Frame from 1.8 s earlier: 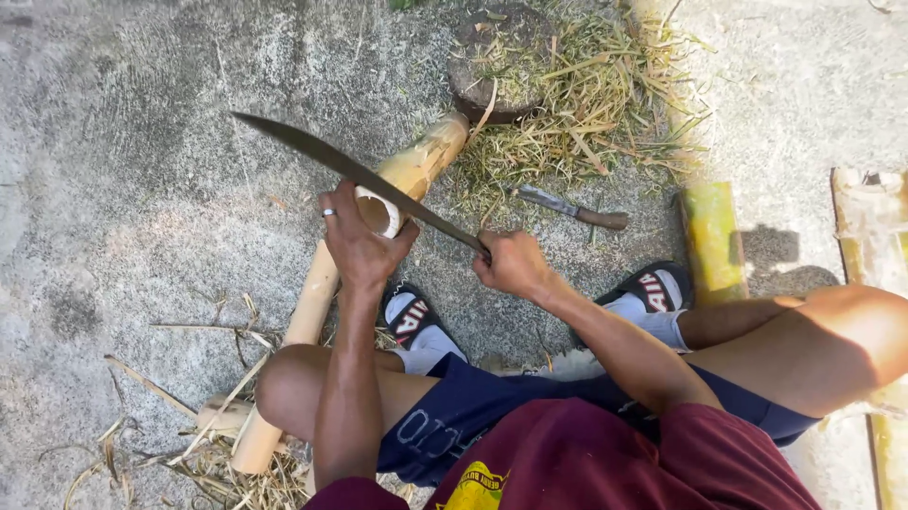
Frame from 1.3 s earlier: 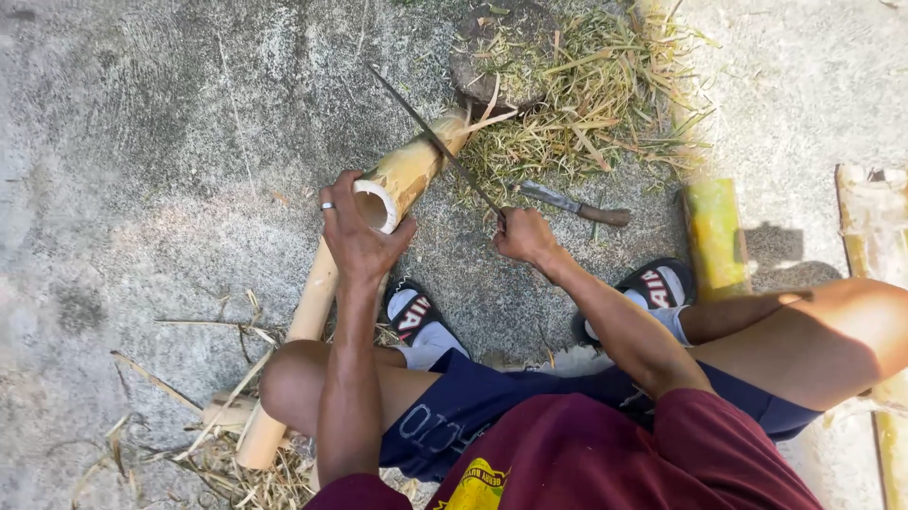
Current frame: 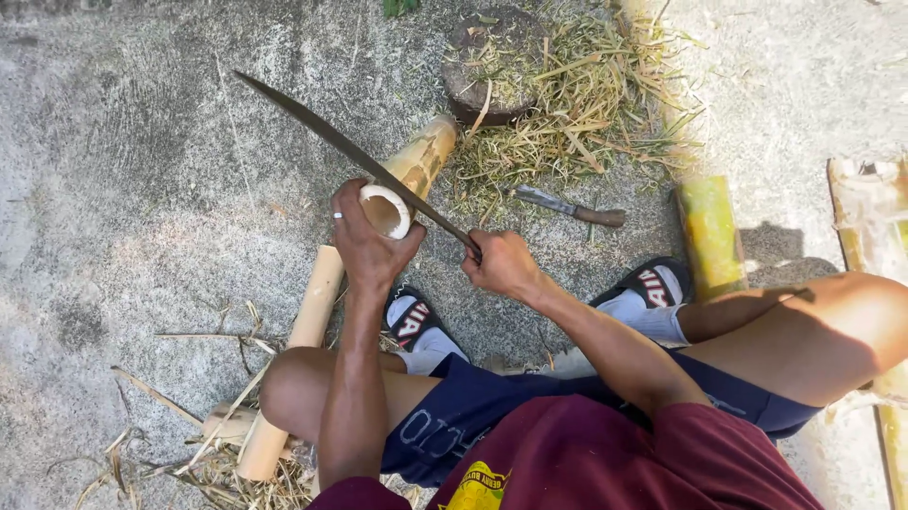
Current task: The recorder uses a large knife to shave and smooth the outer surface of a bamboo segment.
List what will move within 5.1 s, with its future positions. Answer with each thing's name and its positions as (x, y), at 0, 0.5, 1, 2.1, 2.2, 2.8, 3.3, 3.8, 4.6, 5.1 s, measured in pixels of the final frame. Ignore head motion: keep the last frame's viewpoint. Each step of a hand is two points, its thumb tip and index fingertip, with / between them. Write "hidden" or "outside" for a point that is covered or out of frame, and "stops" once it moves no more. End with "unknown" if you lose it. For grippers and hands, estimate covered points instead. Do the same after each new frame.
long dark machete: (366, 162) (404, 160) (388, 171) (485, 185) (462, 190) (403, 159) (391, 164) (392, 162) (391, 160) (428, 158)
left hand: (415, 218)/(363, 179) (412, 220)/(356, 176) (415, 221)/(362, 179) (406, 220)/(355, 176) (405, 223)/(357, 179) (406, 229)/(361, 182) (404, 227)/(356, 181) (402, 233)/(360, 183) (399, 228)/(353, 182) (394, 224)/(347, 180)
right hand: (472, 253)/(475, 249) (480, 248)/(483, 244) (478, 243)/(483, 240) (506, 258)/(512, 256) (496, 265)/(499, 262) (479, 250)/(483, 247) (479, 259)/(482, 254) (480, 251)/(481, 248) (481, 249)/(481, 245) (488, 233)/(492, 228)

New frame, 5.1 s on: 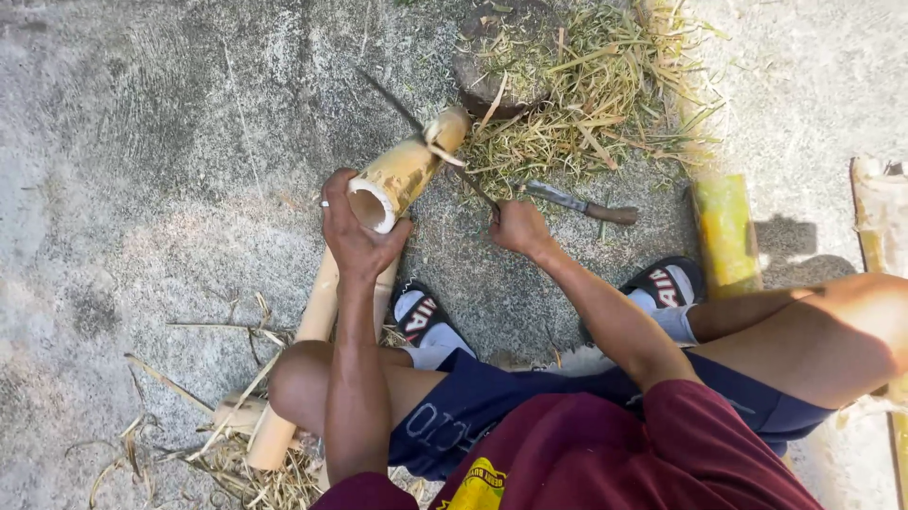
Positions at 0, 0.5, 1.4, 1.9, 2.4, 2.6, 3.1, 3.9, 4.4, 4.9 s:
long dark machete: (437, 149) (461, 154) (360, 171) (423, 158) (420, 166) (397, 166) (390, 165) (397, 164) (465, 168) (368, 176)
partly shaved hollow bamboo segment: (406, 169) (413, 171) (418, 172) (411, 175) (414, 178) (420, 174) (412, 175) (412, 173) (417, 170) (422, 178)
left hand: (401, 217)/(354, 172) (404, 202)/(333, 166) (417, 220)/(352, 176) (413, 217)/(346, 176) (413, 221)/(353, 179) (416, 224)/(357, 177) (407, 221)/(347, 177) (409, 218)/(345, 174) (411, 218)/(355, 167) (422, 226)/(362, 184)
right hand: (497, 225)/(501, 220) (505, 254)/(507, 249) (479, 254)/(485, 247) (491, 249)/(496, 241) (491, 266)/(496, 260) (483, 256)/(487, 250) (485, 261)/(490, 256) (487, 257)/(492, 251) (508, 257)/(512, 253) (473, 270)/(480, 264)

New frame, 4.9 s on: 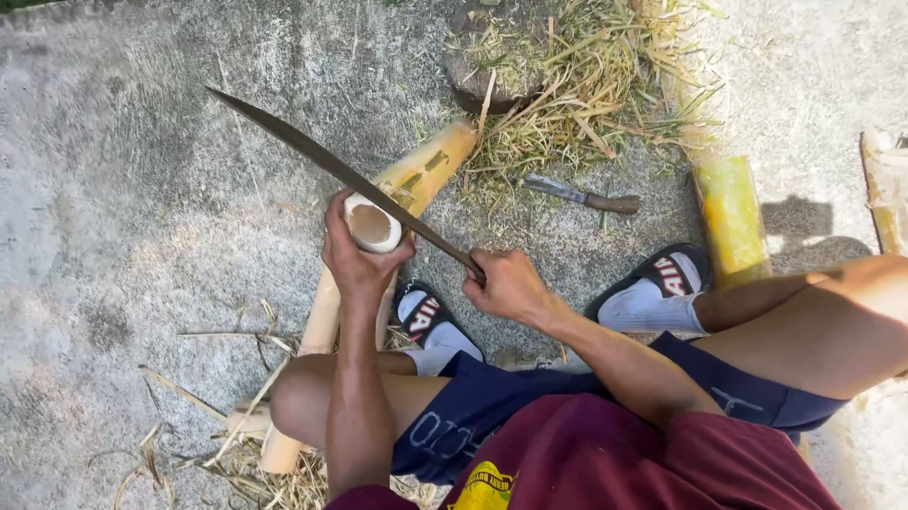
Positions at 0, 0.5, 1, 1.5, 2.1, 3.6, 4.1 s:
long dark machete: (357, 181) (402, 167) (384, 176) (419, 162) (414, 171) (410, 164) (367, 178)
right hand: (469, 271)/(476, 264) (485, 260)/(491, 255) (483, 268)/(490, 260) (491, 258)/(496, 252) (491, 264)/(499, 258) (490, 247)/(495, 241) (471, 262)/(478, 257)

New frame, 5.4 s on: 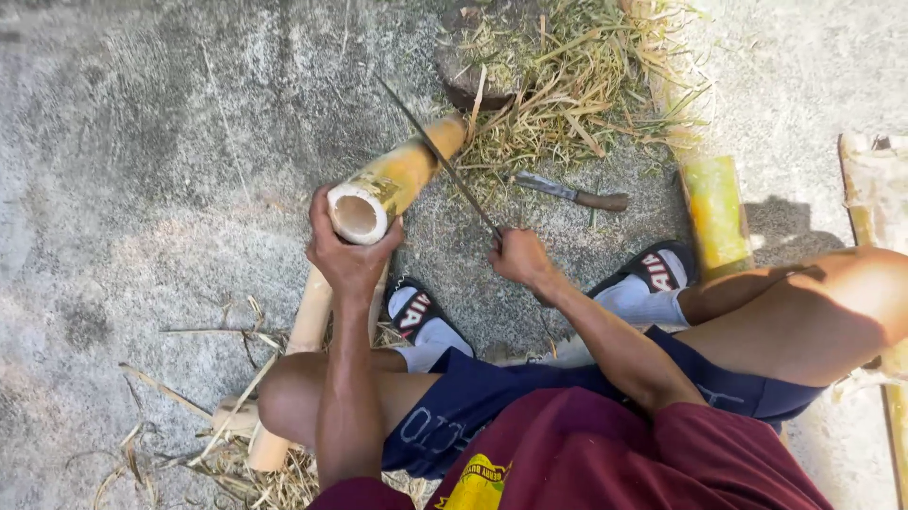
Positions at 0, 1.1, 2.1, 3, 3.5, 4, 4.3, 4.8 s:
long dark machete: (445, 164) (422, 157) (423, 157) (442, 147) (389, 156) (431, 154) (398, 161) (386, 153)
partly shaved hollow bamboo segment: (396, 178) (395, 182) (385, 181) (388, 180) (382, 180) (385, 183) (380, 176) (378, 171)
left hand: (396, 217)/(332, 184) (398, 222)/(334, 191) (390, 216)/(321, 193) (388, 214)/(324, 192) (380, 214)/(317, 194) (384, 215)/(321, 195) (378, 207)/(313, 189) (373, 202)/(307, 187)
right hand: (497, 253)/(502, 249) (478, 242)/(483, 237) (481, 242)/(486, 237) (491, 236)/(496, 231) (472, 246)/(476, 240) (489, 242)/(492, 232) (484, 243)/(489, 238) (475, 240)/(478, 235)

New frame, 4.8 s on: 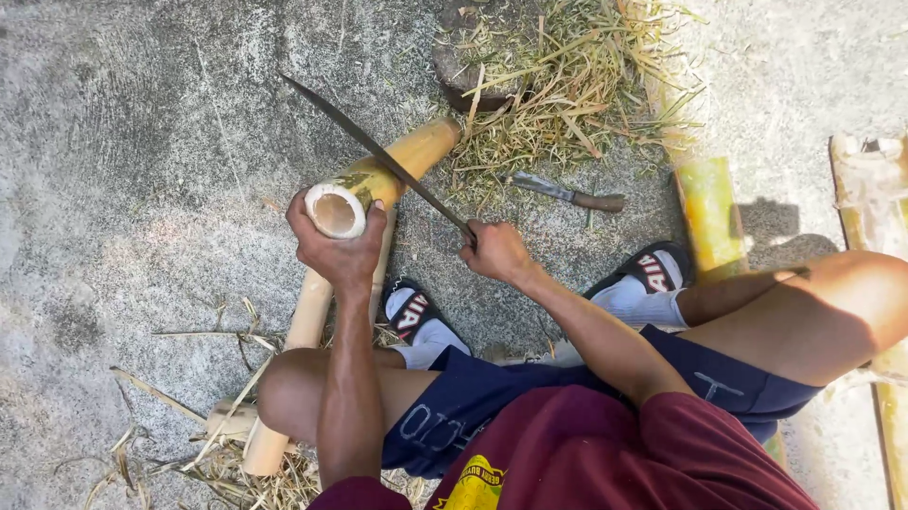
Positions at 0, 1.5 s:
long dark machete: (386, 159) (511, 144)
partly shaved hollow bamboo segment: (380, 174) (349, 177)
left hand: (375, 204)/(309, 187) (336, 186)/(272, 161)
right hand: (472, 247)/(475, 242) (531, 213)/(534, 224)

